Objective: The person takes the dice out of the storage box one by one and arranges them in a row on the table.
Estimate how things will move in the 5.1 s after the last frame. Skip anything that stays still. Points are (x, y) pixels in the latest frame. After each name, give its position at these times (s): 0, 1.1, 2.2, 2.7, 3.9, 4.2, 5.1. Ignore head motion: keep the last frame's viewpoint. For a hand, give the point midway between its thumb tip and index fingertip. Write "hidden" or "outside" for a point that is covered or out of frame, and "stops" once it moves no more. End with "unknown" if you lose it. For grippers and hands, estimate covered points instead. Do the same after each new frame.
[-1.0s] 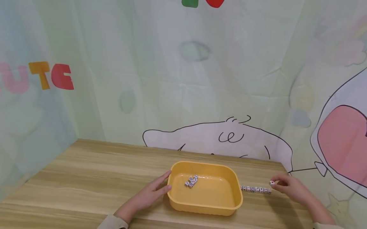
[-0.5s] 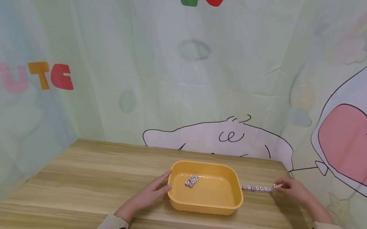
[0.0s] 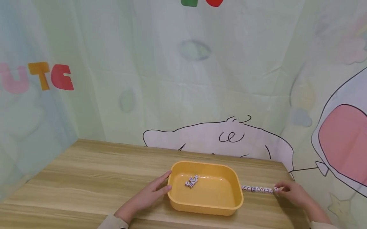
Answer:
right hand: (267, 188) (266, 185) (229, 169) (211, 169) (191, 174) (191, 175) (190, 179)

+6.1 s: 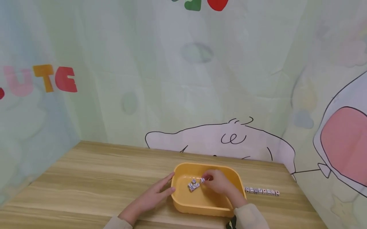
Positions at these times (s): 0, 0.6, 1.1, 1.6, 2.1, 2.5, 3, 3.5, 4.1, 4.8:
small white die: (202, 180) (217, 175) (238, 175) (266, 179) (281, 188) (284, 191) (282, 193) stops
right hand: (195, 180) (209, 175) (229, 175) (256, 178) (271, 186) (275, 189) (273, 191) (273, 190) (263, 181) (231, 176)

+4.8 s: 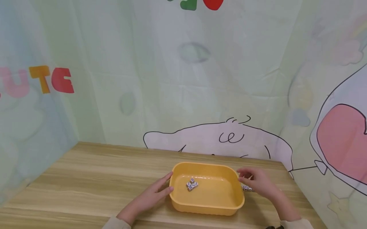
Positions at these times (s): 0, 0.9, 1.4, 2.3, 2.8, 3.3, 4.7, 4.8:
small white die: (196, 184) (196, 184) (196, 184) (196, 184) (195, 184) (196, 185) (234, 179) (240, 179)
right hand: (229, 175) (200, 177) (192, 179) (190, 182) (189, 183) (189, 185) (225, 179) (230, 180)

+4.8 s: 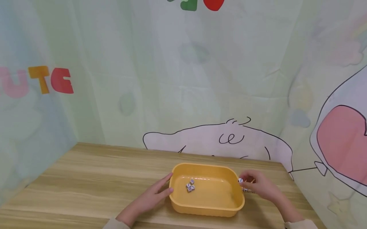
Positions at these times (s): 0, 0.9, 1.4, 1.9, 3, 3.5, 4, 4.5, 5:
small white die: (240, 181) (280, 185) (284, 189) (284, 191) stops
right hand: (231, 181) (270, 184) (274, 188) (275, 190) (275, 187) (255, 174) (232, 172) (215, 172) (202, 174)

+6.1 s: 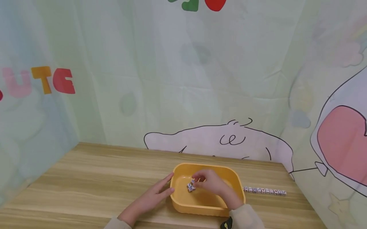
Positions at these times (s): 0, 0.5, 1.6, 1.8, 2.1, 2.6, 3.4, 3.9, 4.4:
small white die: (193, 188) (193, 188) (194, 187) (194, 187) (194, 187) (197, 182) (221, 180) (241, 178) (267, 181)
right hand: (187, 181) (187, 183) (187, 187) (187, 187) (187, 187) (189, 182) (212, 179) (232, 178) (257, 180)

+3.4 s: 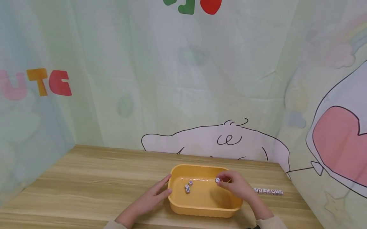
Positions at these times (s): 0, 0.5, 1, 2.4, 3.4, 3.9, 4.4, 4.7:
small white die: (217, 180) (238, 178) (264, 181) (287, 189) (285, 193) stops
right hand: (209, 180) (229, 178) (253, 180) (277, 188) (277, 192) (269, 180) (245, 173) (227, 172)

